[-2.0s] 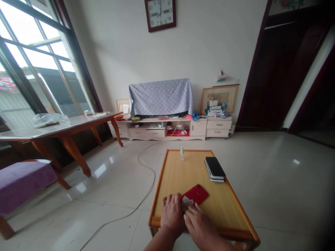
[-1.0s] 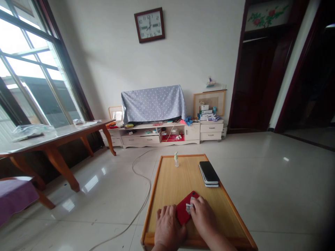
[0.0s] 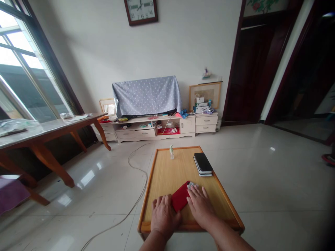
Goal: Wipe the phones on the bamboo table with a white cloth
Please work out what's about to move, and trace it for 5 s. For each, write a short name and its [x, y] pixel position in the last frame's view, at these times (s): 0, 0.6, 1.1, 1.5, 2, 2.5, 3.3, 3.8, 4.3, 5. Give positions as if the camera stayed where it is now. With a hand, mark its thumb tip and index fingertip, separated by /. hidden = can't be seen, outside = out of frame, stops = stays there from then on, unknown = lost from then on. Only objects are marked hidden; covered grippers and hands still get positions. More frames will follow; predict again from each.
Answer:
red phone: [181, 197] [188, 186] [186, 189] [177, 198] [179, 198] [181, 197] [184, 194] [186, 192] [187, 191] [177, 200]
small white cloth: [192, 186] [179, 187] [175, 191] [187, 182] [191, 184] [194, 189] [174, 199] [173, 196] [175, 193] [187, 184]
left hand: [177, 211]/[174, 201] [175, 208]/[173, 198] [173, 207]/[170, 195] [176, 210]/[172, 200] [176, 211]/[173, 201] [177, 212]/[174, 201] [174, 212]/[171, 196] [178, 209]/[173, 197] [176, 208]/[173, 202] [177, 209]/[173, 199]
right hand: [189, 198]/[187, 189] [174, 198]/[174, 190] [174, 203]/[171, 193] [182, 193]/[182, 184] [185, 196]/[184, 188] [191, 198]/[190, 191] [172, 211]/[167, 205] [173, 204]/[167, 198] [174, 202]/[169, 196] [180, 195]/[180, 188]

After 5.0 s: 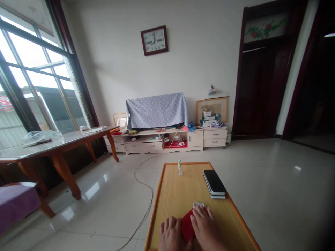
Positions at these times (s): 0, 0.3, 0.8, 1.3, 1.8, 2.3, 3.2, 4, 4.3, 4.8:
red phone: [188, 224] [190, 222] [190, 223] [189, 225] [190, 223] [191, 224] [193, 222] [197, 217] [197, 213] [197, 212]
small white cloth: [198, 206] [198, 210] [199, 206] [197, 202] [201, 207] [203, 207] [205, 211] [188, 221] [190, 215] [188, 209]
right hand: [192, 218]/[191, 210] [193, 222]/[190, 214] [196, 219]/[192, 212] [194, 211]/[191, 205] [197, 220]/[195, 211] [198, 218]/[195, 212] [200, 224]/[198, 215] [184, 237]/[179, 228] [188, 229]/[183, 220] [187, 221]/[182, 213]

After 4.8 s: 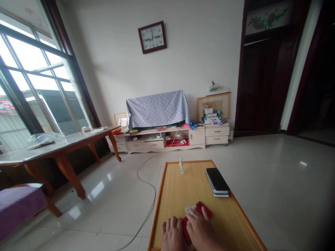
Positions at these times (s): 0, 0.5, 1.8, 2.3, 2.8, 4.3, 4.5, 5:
red phone: [199, 211] [200, 211] [197, 222] [197, 221] [192, 222] [194, 218] [195, 222] [194, 221]
small white cloth: [191, 208] [189, 211] [209, 213] [210, 209] [201, 208] [197, 220] [207, 213] [207, 211]
left hand: [190, 232]/[186, 225] [188, 232]/[184, 224] [195, 239]/[187, 225] [196, 238]/[188, 224] [193, 237]/[185, 224] [194, 237]/[185, 223] [195, 241]/[186, 228] [194, 241]/[186, 226]
right hand: [190, 221]/[185, 213] [189, 227]/[184, 215] [207, 229]/[203, 217] [205, 220]/[203, 215] [197, 218]/[194, 213] [198, 237]/[193, 223] [205, 229]/[201, 217] [203, 223]/[201, 216]

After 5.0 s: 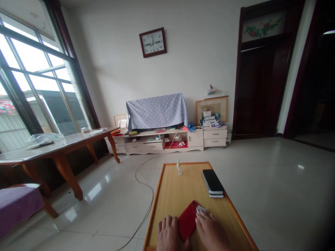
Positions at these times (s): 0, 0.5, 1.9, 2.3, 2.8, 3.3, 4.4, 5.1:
red phone: [188, 220] [185, 221] [186, 220] [188, 219] [190, 215] [191, 210] [188, 206] [189, 206]
small white cloth: [200, 210] [195, 208] [197, 208] [202, 206] [203, 203] [204, 206] [198, 199] [205, 198]
right hand: [196, 221]/[195, 215] [190, 220]/[189, 213] [194, 221]/[192, 214] [200, 214]/[197, 213] [207, 210]/[203, 212] [205, 206]/[203, 204] [195, 195]/[195, 198] [205, 192]/[204, 193]

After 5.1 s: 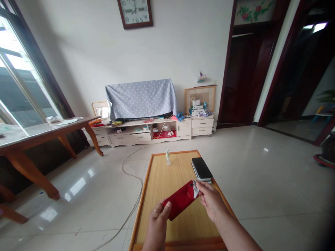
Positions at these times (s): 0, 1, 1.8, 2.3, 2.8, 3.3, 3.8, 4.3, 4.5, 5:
red phone: [180, 200] [180, 196] [188, 201] [183, 208] [181, 210] [182, 210] [182, 215] [180, 216] [179, 216] [177, 218]
small white cloth: [196, 189] [191, 192] [201, 201] [199, 209] [199, 207] [197, 207] [192, 208] [188, 202] [186, 204] [183, 208]
left hand: [171, 203]/[173, 199] [174, 202]/[174, 200] [183, 220]/[182, 208] [181, 227]/[172, 203] [179, 229]/[173, 206] [180, 232]/[173, 206] [183, 235]/[171, 208] [180, 233]/[169, 212] [178, 233]/[169, 213] [177, 235]/[169, 219]
right hand: [196, 183]/[195, 184] [193, 188]/[195, 192] [197, 194]/[200, 197] [195, 200]/[197, 203] [198, 202]/[199, 203] [196, 200]/[197, 203] [195, 202]/[194, 199] [190, 202]/[189, 200] [190, 206]/[189, 208] [187, 214]/[181, 212]

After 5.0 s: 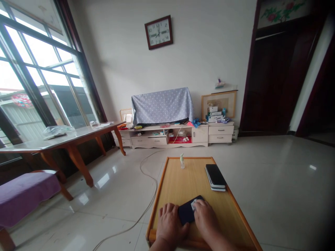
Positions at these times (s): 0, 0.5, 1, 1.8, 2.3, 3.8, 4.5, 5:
small white cloth: [194, 204] [206, 207] [202, 211] [198, 200] [192, 199] [198, 200] [191, 198] [191, 197]
right hand: [198, 210]/[192, 208] [192, 217]/[192, 206] [203, 205]/[199, 198] [197, 208]/[195, 209] [189, 212]/[188, 203] [205, 196]/[203, 198] [189, 204]/[188, 198] [188, 201]/[188, 195]

